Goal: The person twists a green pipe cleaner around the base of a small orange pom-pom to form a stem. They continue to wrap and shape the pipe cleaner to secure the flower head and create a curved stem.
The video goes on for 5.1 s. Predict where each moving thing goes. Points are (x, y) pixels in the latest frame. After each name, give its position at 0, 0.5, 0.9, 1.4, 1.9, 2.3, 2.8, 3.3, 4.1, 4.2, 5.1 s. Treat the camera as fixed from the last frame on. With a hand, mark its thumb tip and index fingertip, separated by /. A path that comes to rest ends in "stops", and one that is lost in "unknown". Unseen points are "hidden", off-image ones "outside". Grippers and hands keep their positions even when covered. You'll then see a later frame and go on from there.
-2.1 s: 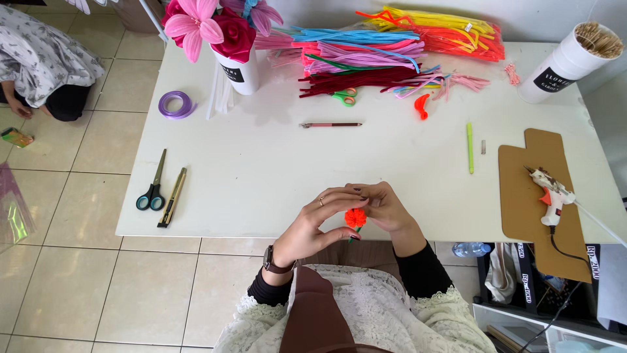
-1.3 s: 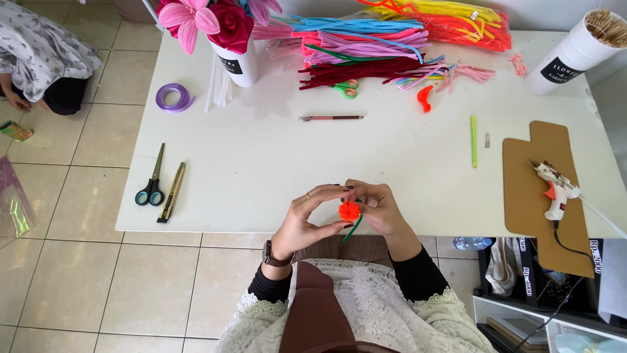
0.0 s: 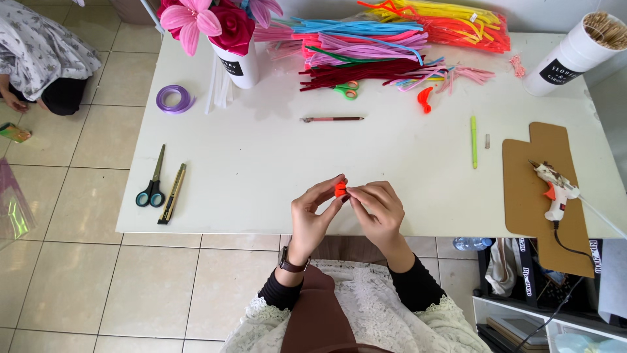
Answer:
orange pom-pom flower with green pipe cleaner stem: (341, 190) (344, 186) (350, 177) (339, 172) (340, 175) (340, 171) (341, 171) (339, 173) (340, 178) stops
left hand: (345, 200)/(341, 179) (337, 189)/(338, 168) (351, 190)/(349, 183) (343, 179)/(347, 177) (339, 183)/(342, 183) (339, 180)/(341, 180) (342, 179)/(345, 177) (342, 180)/(344, 176) (337, 180)/(341, 165) (338, 177)/(344, 165) (341, 187)/(343, 171)
right hand: (351, 192)/(348, 190) (344, 195)/(344, 194) (356, 185)/(356, 183) (346, 189)/(346, 184) (350, 192)/(348, 192) (348, 186)/(346, 187) (344, 187)/(344, 184) (351, 181)/(347, 179) (355, 174)/(352, 181) (355, 173)/(353, 179) (351, 177)/(349, 180)

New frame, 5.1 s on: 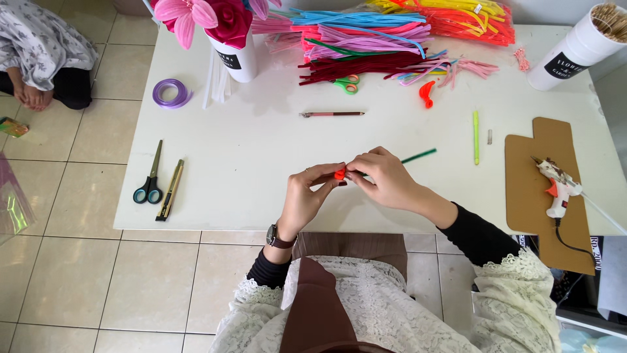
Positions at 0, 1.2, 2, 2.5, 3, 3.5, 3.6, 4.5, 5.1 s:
orange pom-pom flower with green pipe cleaner stem: (340, 176) (350, 184) (344, 177) (345, 180) (340, 177) (350, 183) (353, 186) (352, 204) (359, 209)
left hand: (341, 182)/(342, 167) (341, 187)/(351, 178) (342, 185)/(345, 169) (342, 185)/(349, 172) (340, 182)/(340, 171) (346, 195)/(344, 171) (347, 198)/(344, 174) (352, 217)/(351, 193) (350, 216)/(350, 208)
right hand: (350, 172)/(348, 175) (352, 189)/(350, 193) (354, 189)/(350, 188) (357, 204)/(351, 195) (353, 191)/(344, 189) (347, 192)/(346, 187) (350, 192)/(347, 190) (355, 205)/(353, 207) (362, 208)/(358, 210)

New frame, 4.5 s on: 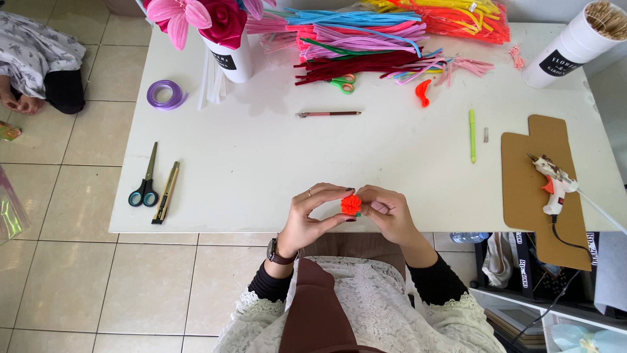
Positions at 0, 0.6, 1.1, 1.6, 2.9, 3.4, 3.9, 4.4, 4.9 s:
left hand: (351, 218)/(350, 194) (349, 216)/(349, 208) (347, 211)/(348, 199) (350, 217)/(352, 201) (346, 206)/(341, 193) (346, 216)/(348, 199) (346, 213)/(348, 199) (336, 197)/(341, 187) (344, 201)/(343, 192)

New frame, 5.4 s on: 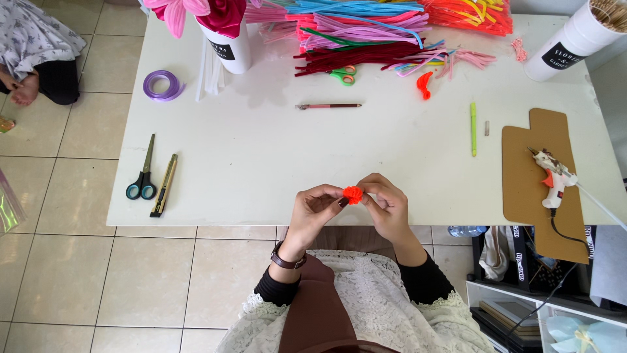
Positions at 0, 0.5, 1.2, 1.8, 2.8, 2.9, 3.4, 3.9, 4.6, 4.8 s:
orange pom-pom flower with green pipe cleaner stem: (353, 195) (350, 195) (348, 199) (355, 203) (351, 206) (351, 206) (353, 177) (344, 179) stops
left hand: (349, 201)/(349, 194) (347, 200)/(346, 198) (344, 203)/(343, 200) (343, 208)/(344, 200) (344, 214)/(345, 203) (343, 212)/(345, 204) (353, 196)/(354, 187) (346, 184)/(350, 183) stops
right hand: (357, 193)/(354, 194) (354, 193)/(351, 194) (354, 196)/(350, 197) (356, 202)/(352, 201) (355, 204)/(353, 207) (355, 205)/(352, 206) (356, 187)/(357, 183) (355, 197)/(354, 187) (359, 194)/(353, 190) (357, 197)/(353, 193)

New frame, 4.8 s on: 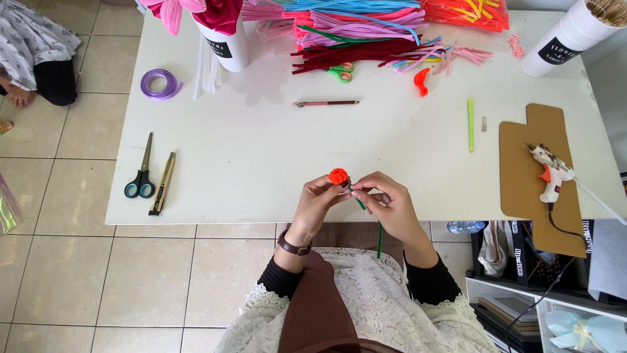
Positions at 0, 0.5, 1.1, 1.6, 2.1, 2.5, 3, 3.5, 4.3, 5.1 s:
orange pom-pom flower with green pipe cleaner stem: (339, 177) (346, 175) (359, 181) (356, 187) (358, 184) (357, 196) (349, 197) (354, 201) (348, 196) (341, 173)
left hand: (346, 184)/(349, 179) (345, 182)/(347, 180) (350, 193)/(353, 187) (346, 194)/(349, 190) (348, 193)/(351, 187) (345, 201)/(350, 196) (349, 193)/(351, 194) (350, 196)/(353, 195) (347, 195)/(347, 194) (339, 180)/(348, 178)
right hand: (355, 193)/(351, 189) (355, 195)/(350, 193) (359, 188)/(354, 175) (359, 188)/(350, 185) (356, 197)/(351, 176) (358, 206)/(352, 192) (353, 214)/(357, 180) (351, 200)/(347, 192) (348, 195)/(346, 186) (346, 192)/(348, 184)

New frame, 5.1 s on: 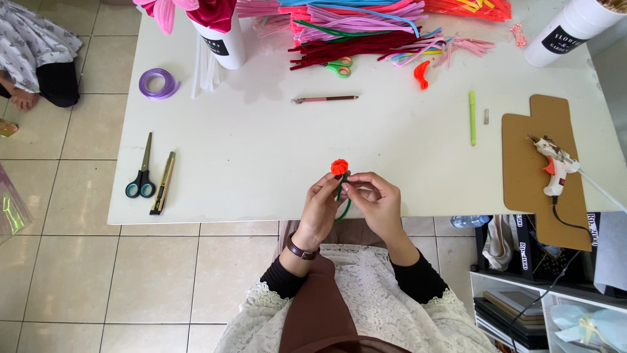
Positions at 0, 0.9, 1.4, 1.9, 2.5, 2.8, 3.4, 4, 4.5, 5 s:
orange pom-pom flower with green pipe cleaner stem: (340, 169) (334, 169) (344, 168) (339, 161) (338, 161) (361, 173) (370, 187) (363, 167) (351, 156) (351, 158)
left hand: (338, 176)/(347, 174) (340, 174)/(344, 171) (344, 175)/(352, 173) (340, 170)/(341, 168) (341, 169)/(344, 169) (357, 178)/(359, 176) (357, 188)/(360, 185) (351, 171)/(353, 170) (342, 163)/(343, 162) (342, 167)/(341, 166)
right hand: (345, 188)/(347, 180) (351, 185)/(348, 174) (358, 183)/(354, 186) (354, 199)/(354, 176) (357, 180)/(356, 179) (366, 167)/(363, 167) (348, 171)/(347, 167) (358, 154)/(358, 150) (362, 165)/(362, 160) (356, 171)/(353, 165)

